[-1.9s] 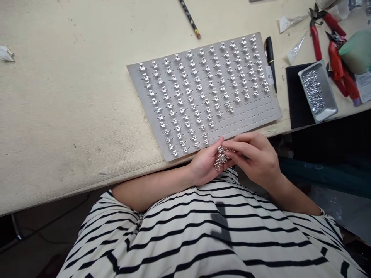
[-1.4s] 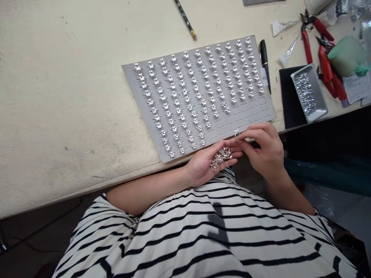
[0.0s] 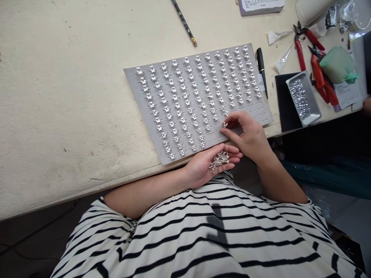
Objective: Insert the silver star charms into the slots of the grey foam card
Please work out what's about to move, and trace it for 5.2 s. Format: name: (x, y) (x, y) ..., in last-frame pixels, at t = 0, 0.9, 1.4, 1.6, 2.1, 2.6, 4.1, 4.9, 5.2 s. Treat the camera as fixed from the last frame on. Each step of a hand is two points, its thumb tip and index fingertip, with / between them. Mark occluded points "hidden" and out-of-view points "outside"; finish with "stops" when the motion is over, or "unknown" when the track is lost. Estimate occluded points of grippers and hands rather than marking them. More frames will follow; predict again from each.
handful of silver star charms: (219, 161) (219, 161) (219, 160) (220, 159) (220, 160) (220, 162) (223, 160) (226, 156) (226, 154)
silver star charm: hidden hidden hidden hidden hidden (235, 141) (234, 111) stops
left hand: (223, 144)/(238, 151) (223, 143)/(238, 151) (220, 143)/(240, 146) (219, 143)/(238, 143) (221, 144)/(238, 144) (226, 147)/(237, 143) (226, 144)/(243, 141) (226, 139)/(243, 135) (225, 139)/(242, 134)
right hand: (223, 130)/(224, 123) (226, 129)/(216, 128) (235, 129)/(226, 122) (238, 149)/(232, 141) (235, 155)/(231, 154) (238, 139)/(236, 140) (252, 114)/(247, 110) (250, 144)/(244, 142) (249, 148)/(243, 143)

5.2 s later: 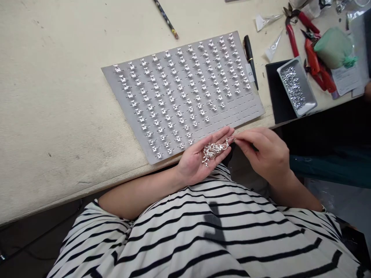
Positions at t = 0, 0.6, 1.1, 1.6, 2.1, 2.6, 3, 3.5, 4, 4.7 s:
silver star charm: (230, 141) (237, 130) (230, 107) (230, 101) stops
silver star charm: hidden hidden hidden hidden hidden hidden (247, 112) (240, 96) stops
right hand: (237, 142)/(231, 137) (239, 129)/(238, 131) (232, 111)/(229, 111) (233, 103)/(230, 107) (234, 100)/(231, 102) (232, 153)/(225, 146) (244, 117)/(246, 110) (241, 96)/(241, 97) (260, 116)/(258, 107) (238, 132)/(233, 125)

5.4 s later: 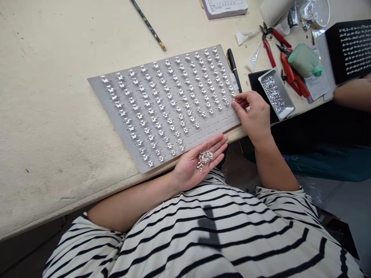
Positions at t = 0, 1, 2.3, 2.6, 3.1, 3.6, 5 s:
handful of silver star charms: (205, 158) (205, 158) (204, 158) (205, 159) (202, 162) (196, 158) (200, 165)
silver star charm: hidden hidden hidden hidden (212, 163) (213, 150) (207, 124)
left hand: (208, 141)/(223, 135) (207, 141)/(220, 134) (207, 140)/(222, 135) (206, 139)/(221, 135) (205, 144)/(215, 143) (213, 151)/(217, 146) (206, 146)/(217, 146)
right hand: (233, 104)/(234, 99) (236, 103)/(232, 102) (232, 109)/(227, 101) (210, 164)/(208, 145) (215, 159)/(206, 156) (218, 152)/(216, 151) (212, 124)/(206, 124)

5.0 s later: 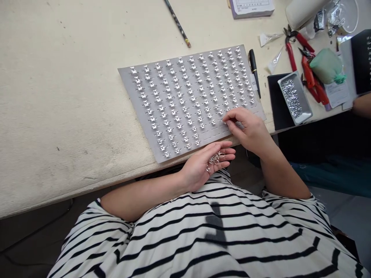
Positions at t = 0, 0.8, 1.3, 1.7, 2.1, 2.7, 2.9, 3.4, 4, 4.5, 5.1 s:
handful of silver star charms: (214, 161) (213, 158) (208, 152) (209, 154) (215, 161) (213, 164) stops
silver star charm: hidden hidden (228, 147) (225, 149) (235, 134) (232, 115) (230, 115) (229, 114) (230, 113) (229, 116) (229, 116)
left hand: (221, 143)/(232, 143) (213, 137)/(232, 142) (229, 146)/(231, 146) (232, 148)/(227, 156) (227, 142)/(228, 153) stops
right hand: (228, 122)/(222, 122) (224, 155)/(217, 147) (232, 146)/(229, 145) (229, 156)/(224, 149) (235, 135)/(235, 133) (232, 113)/(233, 116) (228, 112)/(233, 118) (230, 115)/(233, 118) (229, 113)/(232, 113) (229, 118)/(231, 118) (238, 119)/(227, 119)

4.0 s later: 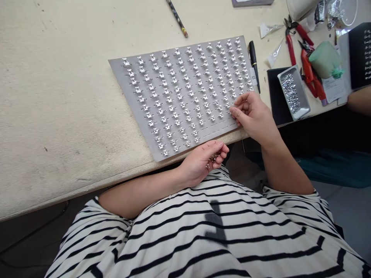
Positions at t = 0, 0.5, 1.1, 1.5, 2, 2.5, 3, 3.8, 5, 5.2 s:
handful of silver star charms: (211, 161) (212, 160) (212, 160) (212, 156) (217, 153) (215, 156) (213, 156) (209, 161) (208, 160) (209, 152)
silver star charm: hidden hidden hidden hidden hidden (236, 141) (235, 152) (226, 121) (222, 122) (222, 122)
silver star charm: hidden hidden hidden hidden hidden hidden hidden hidden (222, 151) (230, 150)
left hand: (225, 141)/(227, 152) (226, 141)/(227, 152) (226, 141)/(227, 151) (217, 136)/(232, 144) (214, 133)/(233, 131) (223, 136)/(235, 138) (237, 158)/(230, 159) (230, 159)/(230, 163) (217, 141)/(229, 142) (226, 151)/(226, 149)
right hand: (229, 108)/(232, 109) (229, 113)/(231, 114) (238, 114)/(226, 114) (235, 112)/(224, 114) (233, 153)/(226, 146) (238, 143)/(232, 140) (239, 155)/(236, 148) (229, 127)/(225, 126) (227, 151)/(226, 151) (231, 148)/(230, 147)

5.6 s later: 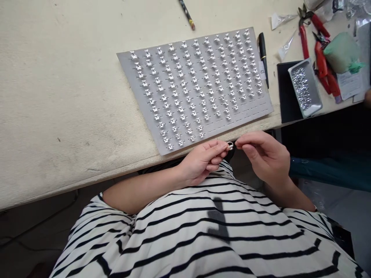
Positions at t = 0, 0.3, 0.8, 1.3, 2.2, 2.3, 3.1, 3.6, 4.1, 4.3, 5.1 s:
handful of silver star charms: hidden hidden hidden hidden (213, 154) (213, 156) (210, 158) (199, 166) (198, 166) (199, 163) (205, 154)
silver star charm: (230, 146) (227, 147) (224, 125) (219, 120) stops
silver star charm: hidden hidden hidden hidden (225, 145) (228, 144) (227, 140) (211, 125) stops
left hand: (235, 143)/(228, 152) (234, 144)/(223, 153) (230, 144)/(224, 154) (227, 142)/(223, 153) (216, 138)/(232, 134) (219, 141)/(233, 136) (217, 142)/(229, 136) (210, 152)/(223, 149) (209, 152)/(221, 150) (206, 147)/(221, 145) (221, 156)/(225, 150)
right hand: (241, 147)/(236, 144) (232, 153)/(226, 149) (230, 128)/(225, 124) (221, 121)/(220, 120) (231, 144)/(227, 143) (232, 141)/(230, 140) (231, 145)/(224, 141) (213, 129)/(212, 125) (209, 128)/(208, 129) (213, 131)/(210, 125) (225, 156)/(223, 153)

